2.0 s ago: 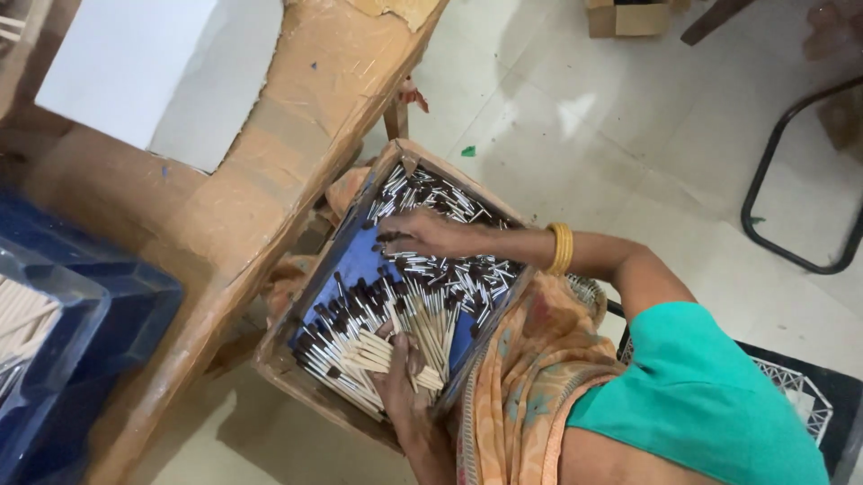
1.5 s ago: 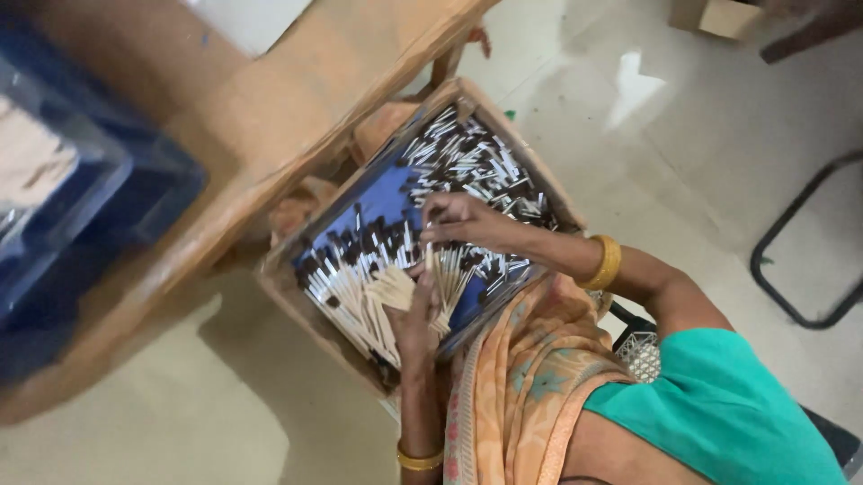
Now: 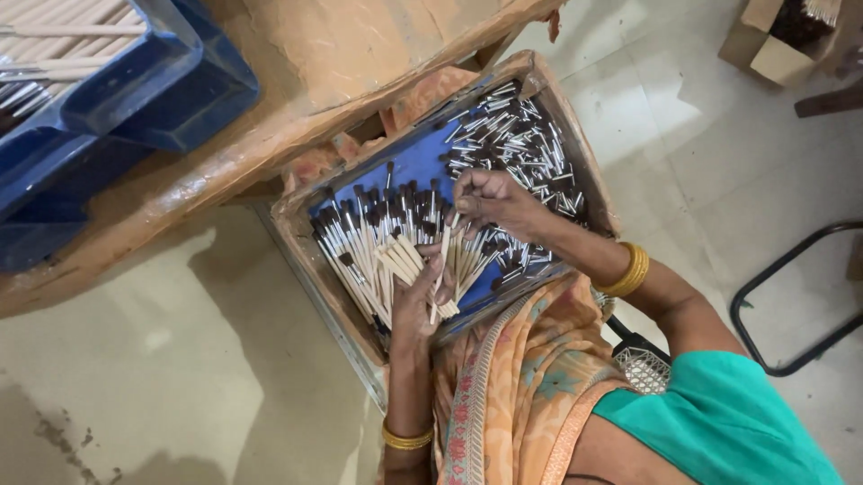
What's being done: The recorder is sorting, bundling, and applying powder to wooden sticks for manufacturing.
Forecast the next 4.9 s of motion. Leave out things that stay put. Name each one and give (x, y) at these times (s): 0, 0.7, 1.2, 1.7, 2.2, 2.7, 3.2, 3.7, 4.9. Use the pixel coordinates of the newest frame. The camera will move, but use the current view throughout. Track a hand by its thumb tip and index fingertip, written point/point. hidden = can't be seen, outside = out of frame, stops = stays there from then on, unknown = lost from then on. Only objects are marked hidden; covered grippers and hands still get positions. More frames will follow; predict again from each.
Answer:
bunch of bare wooden sticks: (410, 269) (409, 290) (409, 265) (429, 278) (405, 278) (425, 286) (439, 278) (405, 287) (423, 283)
left hand: (436, 262)/(440, 246) (428, 289)/(427, 279) (432, 258)/(438, 241) (429, 283)/(422, 257) (429, 275)/(429, 270) (447, 288)/(450, 261) (452, 279)/(450, 273) (426, 281)/(420, 270) (453, 274)/(453, 264)
right hand: (461, 202)/(456, 201) (458, 135)/(452, 128) (455, 192)/(450, 195) (455, 189)/(453, 178) (472, 164)/(468, 144) (478, 226)/(469, 224) (465, 225)/(464, 230) (477, 171)/(471, 160) (470, 229)/(469, 232)

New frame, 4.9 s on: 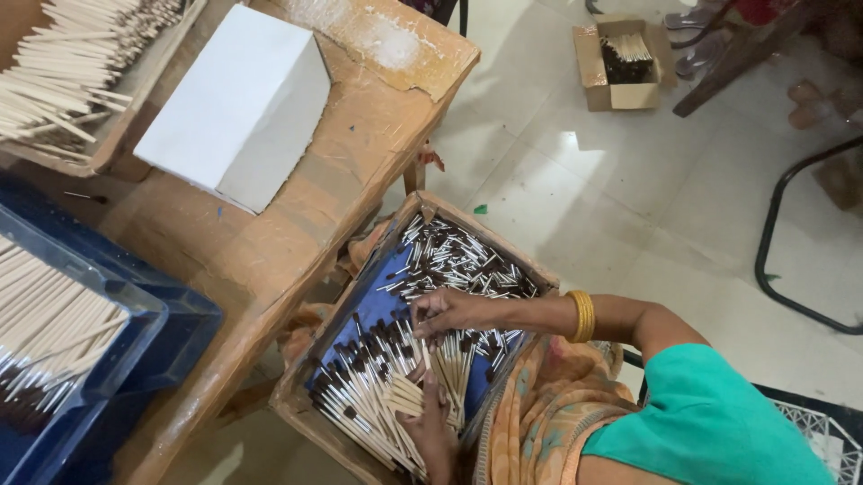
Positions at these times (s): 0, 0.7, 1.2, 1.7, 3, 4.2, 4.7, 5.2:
bunch of bare wooden sticks: (410, 396) (401, 411) (401, 407) (385, 403) (403, 386) (392, 388) (418, 381) (396, 405)
left hand: (430, 375)/(429, 365) (411, 393)/(415, 383) (407, 387)/(411, 376) (399, 384)/(398, 372) (417, 369)/(423, 360) (406, 370)/(406, 353) (425, 372)/(412, 360) (409, 397)/(406, 385)
right hand: (417, 332)/(420, 334) (424, 308)/(433, 299) (441, 285)/(428, 283) (474, 318)/(459, 305) (404, 279)/(393, 277) (406, 309)/(402, 313) (406, 321)/(410, 323) (367, 285)/(366, 275)

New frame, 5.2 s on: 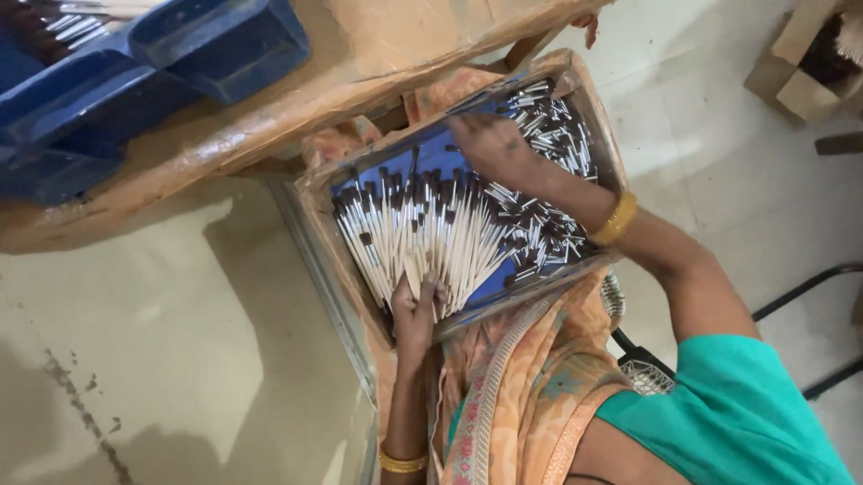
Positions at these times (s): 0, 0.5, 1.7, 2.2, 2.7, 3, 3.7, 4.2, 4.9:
bunch of bare wooden sticks: (415, 273) (432, 254) (432, 250) (415, 280) (455, 243) (429, 252) (439, 267) (433, 256) (434, 244)
left hand: (433, 275)/(434, 262) (461, 254)/(469, 245) (457, 253)/(462, 238) (427, 282)/(426, 270) (459, 256)/(459, 243) (454, 252)/(456, 235) (438, 273)/(439, 252) (445, 261)/(446, 251) (458, 253)/(464, 233)
right hand: (460, 143)/(464, 132) (476, 211)/(473, 211) (477, 196)/(475, 199) (497, 140)/(483, 126) (499, 136)/(492, 129) (483, 186)/(476, 190) (493, 208)/(492, 189) (496, 156)/(496, 143) (488, 188)/(483, 182)

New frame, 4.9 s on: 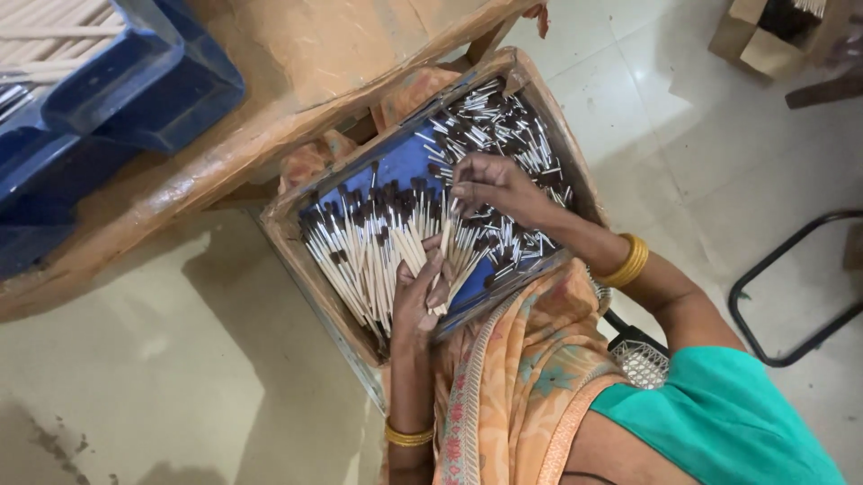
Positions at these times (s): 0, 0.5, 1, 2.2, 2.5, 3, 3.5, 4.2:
bunch of bare wooden sticks: (411, 252) (443, 254) (407, 269) (435, 263) (401, 281) (415, 258) (406, 272) (422, 259)
left hand: (436, 258)/(441, 238) (446, 259)/(442, 239) (425, 274)/(416, 266) (433, 274)/(425, 256) (416, 289)/(416, 274) (431, 266)/(437, 249) (416, 276)/(412, 260) (434, 264)/(442, 246)
right hand: (458, 190)/(453, 184) (452, 202)/(454, 209) (469, 161)/(449, 152) (443, 210)/(447, 214) (445, 174)/(445, 170) (450, 204)/(448, 206) (452, 172)/(457, 169) (459, 202)/(453, 203)

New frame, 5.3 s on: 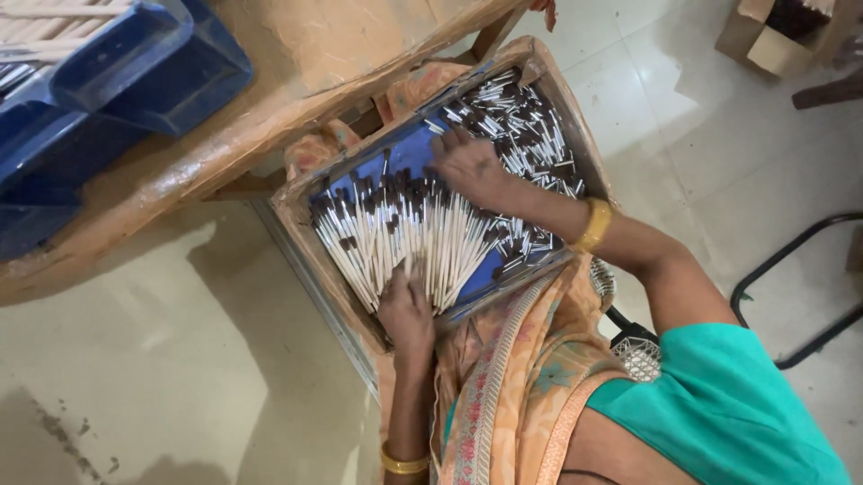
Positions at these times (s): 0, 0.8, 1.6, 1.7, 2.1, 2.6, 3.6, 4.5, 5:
bundle of wooden-handled paintbrushes: (401, 234) (401, 234) (401, 234) (401, 234) (405, 221) (370, 242) (399, 239) (386, 238) (374, 264)
left hand: (418, 274)/(418, 260) (429, 275)/(434, 265) (406, 273)/(395, 255) (396, 269)/(361, 251) (401, 210)/(320, 206) (383, 241)/(375, 225) (420, 257)/(399, 238) (397, 262)/(382, 241) (384, 253)/(376, 234)
right hand: (443, 174)/(441, 168) (446, 216)/(443, 218) (478, 243)/(471, 237) (490, 252)/(481, 247) (449, 227)/(459, 208) (386, 263)/(407, 208) (428, 268)/(412, 232) (397, 249)/(374, 194) (391, 267)/(361, 212)

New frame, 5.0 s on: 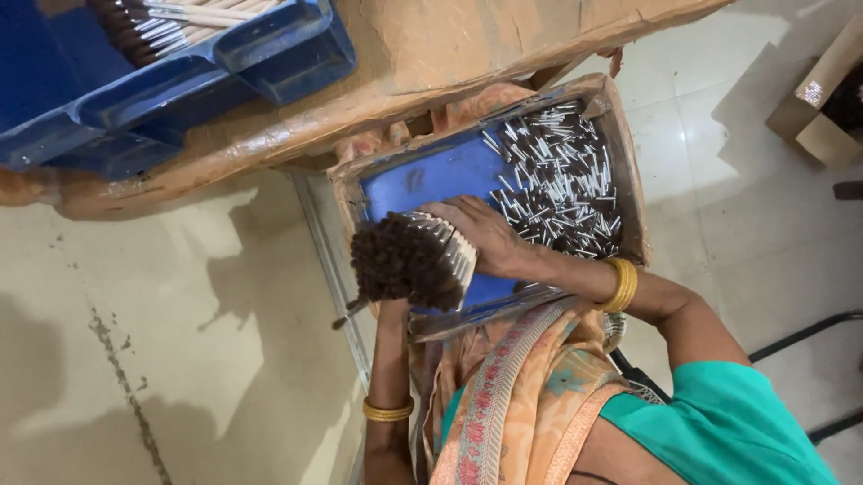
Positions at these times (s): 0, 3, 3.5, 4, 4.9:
bundle of wooden-handled paintbrushes: (418, 257) outside outside stops
left hand: (424, 250)/(418, 231) outside (316, 226)/(311, 206) (381, 227)/(348, 202) (359, 233)/(336, 209)
right hand: (441, 262)/(427, 204) outside unknown

